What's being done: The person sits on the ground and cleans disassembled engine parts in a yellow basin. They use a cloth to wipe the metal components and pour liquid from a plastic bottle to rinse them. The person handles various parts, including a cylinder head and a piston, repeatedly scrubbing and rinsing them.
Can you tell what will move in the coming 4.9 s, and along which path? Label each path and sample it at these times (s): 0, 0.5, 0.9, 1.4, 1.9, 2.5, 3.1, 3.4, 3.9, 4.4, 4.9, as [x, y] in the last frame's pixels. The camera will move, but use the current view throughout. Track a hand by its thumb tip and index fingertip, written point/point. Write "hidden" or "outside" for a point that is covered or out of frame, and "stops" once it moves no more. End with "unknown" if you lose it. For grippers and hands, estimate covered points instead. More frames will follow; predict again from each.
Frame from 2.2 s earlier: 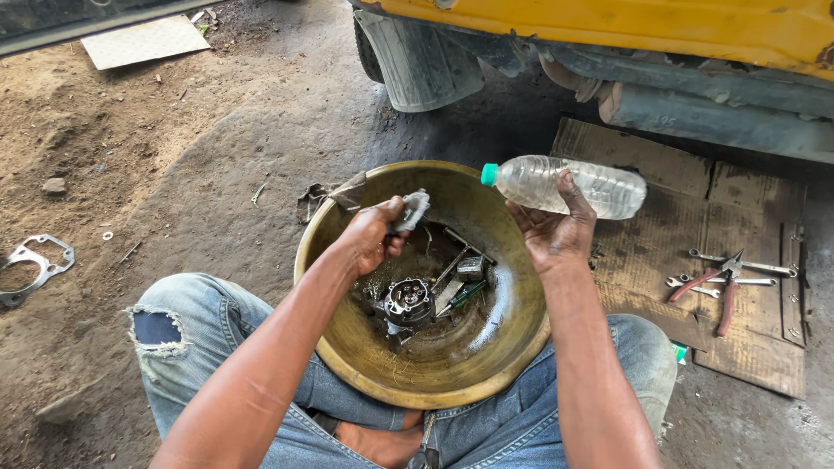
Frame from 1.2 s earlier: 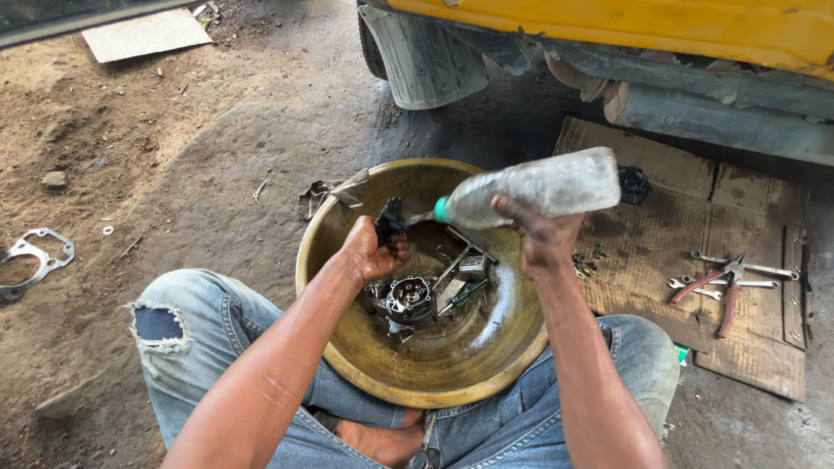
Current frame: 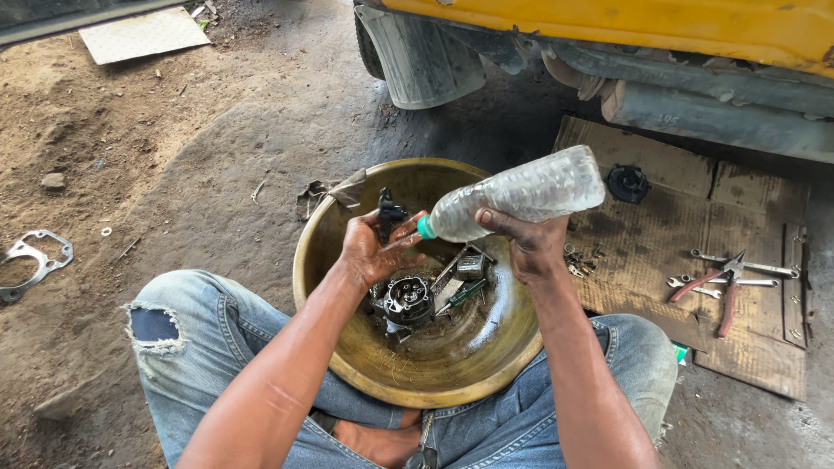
clear plastic bottle with green cap: [515, 197] [511, 203] [516, 196] [534, 190] [527, 191] [561, 193] [553, 198] [545, 188] [517, 143] [513, 155] [511, 148]
small domed metal cover: [388, 214] [374, 209] [390, 219] [409, 237] [428, 236] [433, 215] [417, 226] [414, 216] [406, 195] [402, 195] [428, 235]
left hand: [380, 213]/[402, 213] [368, 215]/[397, 204] [384, 224]/[404, 225] [403, 238]/[413, 222] [405, 249]/[422, 224] [425, 235]/[437, 227] [393, 231]/[409, 222] [386, 231]/[415, 217] [391, 202]/[390, 185] [386, 199]/[386, 182] [400, 233]/[410, 221]
right hand: [482, 218]/[506, 183] [477, 226]/[500, 185] [476, 219]/[507, 184] [493, 208]/[522, 179] [494, 201]/[527, 172] [580, 177]/[543, 186] [578, 180]/[538, 191] [564, 166]/[530, 185] [552, 118]/[505, 142] [553, 134]/[530, 156] [448, 218]/[434, 205]

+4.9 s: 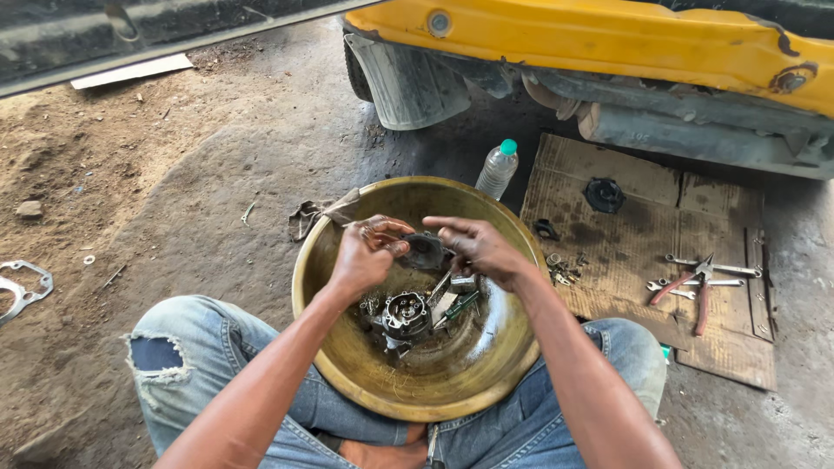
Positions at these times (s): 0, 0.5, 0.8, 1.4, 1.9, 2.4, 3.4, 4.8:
small domed metal cover: [424, 251] [475, 230] [483, 232] [492, 225] [495, 226] [457, 236] [442, 203] [433, 250]
T-handle socket wrench: [439, 285] [439, 285] [439, 285] [432, 248] [435, 245] [410, 273] [411, 278] [405, 275]
left hand: [396, 249]/[405, 238] [431, 248]/[426, 237] [448, 286]/[430, 276] [427, 251]/[433, 260] [434, 253]/[435, 252] [413, 269]/[420, 280] [407, 290]/[406, 290] [403, 289]/[405, 289]
right hand: [443, 234]/[428, 222] [476, 232]/[471, 223] [484, 225]/[481, 217] [494, 218]/[491, 208] [496, 217]/[494, 207] [471, 238]/[458, 222] [463, 209]/[441, 197] [446, 255]/[424, 248]

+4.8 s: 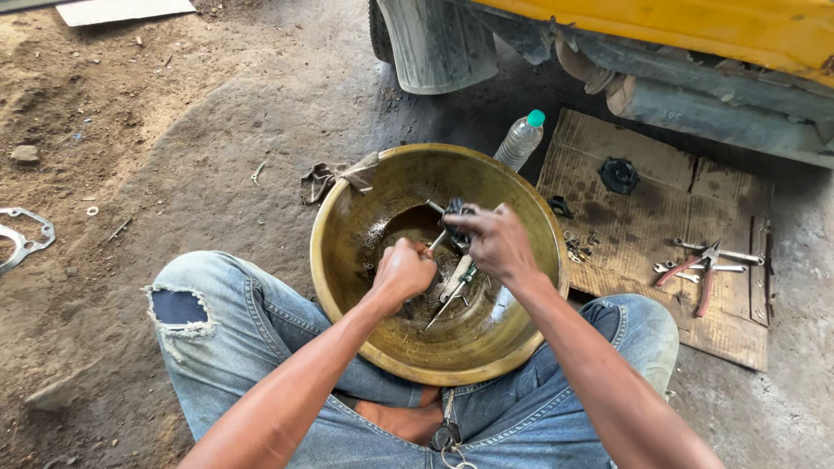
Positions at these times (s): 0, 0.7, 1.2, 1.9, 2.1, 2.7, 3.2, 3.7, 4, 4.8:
small domed metal cover: [457, 221] [445, 234] [446, 222] [480, 152] [437, 225] [448, 209] [448, 226] [436, 221] [475, 146] [497, 196]
T-handle socket wrench: [434, 244] [433, 248] [438, 247] [421, 245] [422, 252] [417, 240] [415, 245] [413, 245] [421, 238] [412, 238]
left hand: [425, 259]/[425, 259] [431, 267]/[426, 266] [433, 271]/[430, 258] [410, 259]/[406, 256] [413, 264]/[411, 266] [403, 258]/[404, 255] [397, 261]/[405, 257] [398, 260]/[402, 249] [397, 254]/[402, 258] [393, 260]/[393, 252]
right hand: [470, 227]/[448, 218] [452, 237]/[442, 217] [459, 235]/[444, 213] [510, 171]/[482, 161] [462, 226]/[435, 215] [474, 222]/[445, 214] [463, 224]/[438, 215] [443, 226]/[430, 215] [499, 180]/[486, 156] [506, 196]/[496, 183]

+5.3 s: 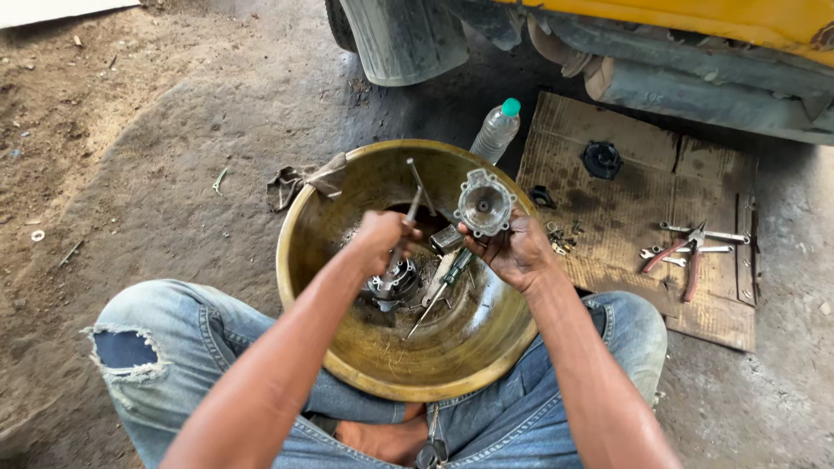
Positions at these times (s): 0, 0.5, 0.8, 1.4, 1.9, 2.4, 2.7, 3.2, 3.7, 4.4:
clear plastic bottle with green cap: [495, 132] [495, 132] [495, 132] [489, 147] [530, 156] [537, 173] [539, 171] [536, 172] [541, 170] [560, 169]
small domed metal cover: [483, 205] [480, 209] [429, 219] [404, 206] [423, 214] [416, 211] [414, 213] [410, 210] [399, 214] [419, 199]
T-handle socket wrench: [409, 219] [426, 279] stops
left hand: [405, 222]/[414, 227] [433, 208]/[433, 214] [413, 201]/[426, 197] [381, 189]/[392, 179] [407, 204]/[417, 197] [409, 206]/[420, 196] [417, 200]/[419, 199] [406, 194]/[414, 198] [403, 195]/[424, 221] [413, 216]/[426, 206]
right hand: [497, 206]/[477, 197] [508, 210]/[491, 199] [524, 145]/[515, 148] [494, 120]/[482, 140] [495, 177]/[526, 140] [505, 195]/[537, 148] [501, 196]/[530, 156] [504, 195]/[539, 147] [514, 187]/[534, 153] [567, 158]/[543, 165]

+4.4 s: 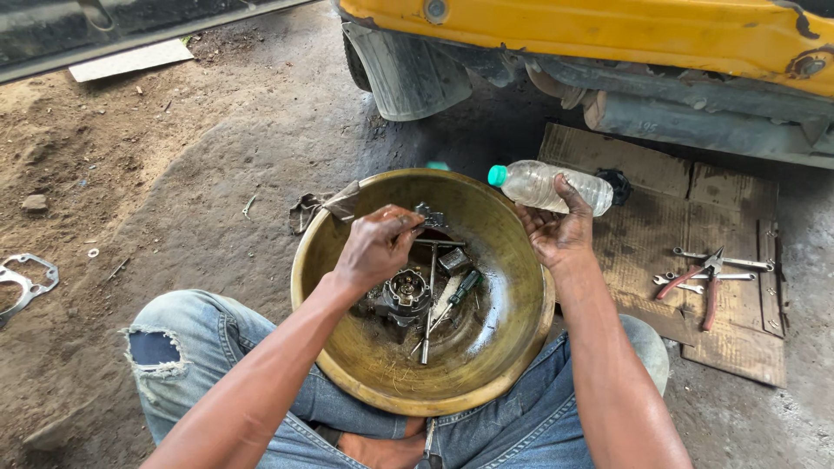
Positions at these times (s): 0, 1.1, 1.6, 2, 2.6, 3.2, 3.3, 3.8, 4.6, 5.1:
clear plastic bottle with green cap: [553, 188] [506, 168] stops
small domed metal cover: [427, 218] [412, 211] [428, 193] [484, 223] [566, 239] [579, 229] stops
round metal engine housing: [405, 294] [405, 294] [405, 294] [405, 294] [405, 294] [405, 294] [425, 278] [376, 277] [364, 246] [361, 247]
stubby metal-banded brush: [453, 261] [453, 261] [453, 261] [453, 261] [453, 261] [453, 261] [453, 261] [451, 268] [426, 237] [454, 280]
left hand: [409, 228]/[421, 220] [397, 214]/[401, 210] [413, 208]/[422, 200] [487, 219]/[483, 209] [585, 229]/[585, 233] [459, 264]/[440, 243] [449, 299]/[430, 252] [387, 281]/[364, 251] [329, 221]/[372, 228] [324, 227]/[365, 225]
right hand: [560, 178]/[543, 185] [531, 156]/[496, 171] [561, 179]/[555, 186] [656, 208]/[652, 210] [649, 240]/[644, 242] [563, 189]/[566, 186] [513, 217]/[519, 210] [460, 286]/[462, 265] [447, 239]/[433, 226] [456, 288]/[452, 279]

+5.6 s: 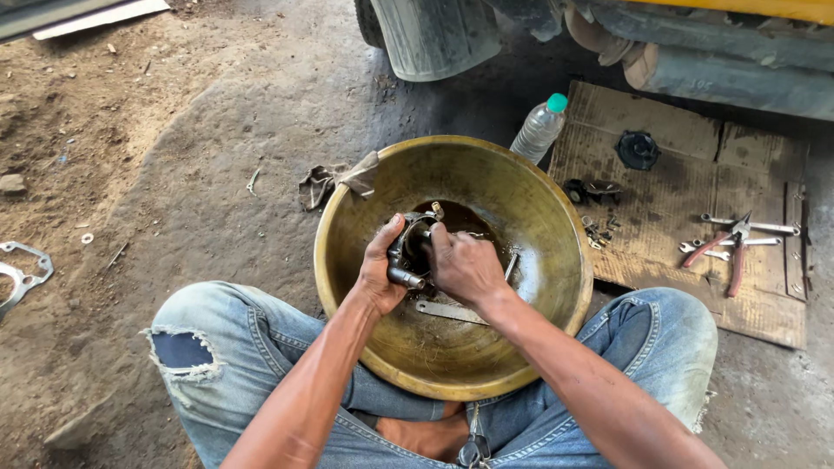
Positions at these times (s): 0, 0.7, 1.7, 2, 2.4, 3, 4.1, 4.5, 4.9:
stubby metal-banded brush: [429, 237] [438, 245] [457, 239] [427, 238] [430, 239] [432, 241] [477, 225] [457, 213] [440, 217]
left hand: [396, 222]/[419, 232] [413, 226]/[430, 239] [384, 207]/[413, 221] [402, 217]/[421, 234] [411, 220]/[425, 229] [413, 221]/[422, 233] [374, 205]/[422, 221] [379, 207]/[423, 226] [384, 209]/[423, 239]
right hand: [426, 243]/[439, 233] [430, 250]/[434, 243] [460, 248]/[465, 239] [421, 242]/[443, 222] [429, 253]/[434, 244] [421, 237]/[446, 213] [482, 233]/[484, 228] [470, 224]/[472, 210] [439, 221]/[443, 231]

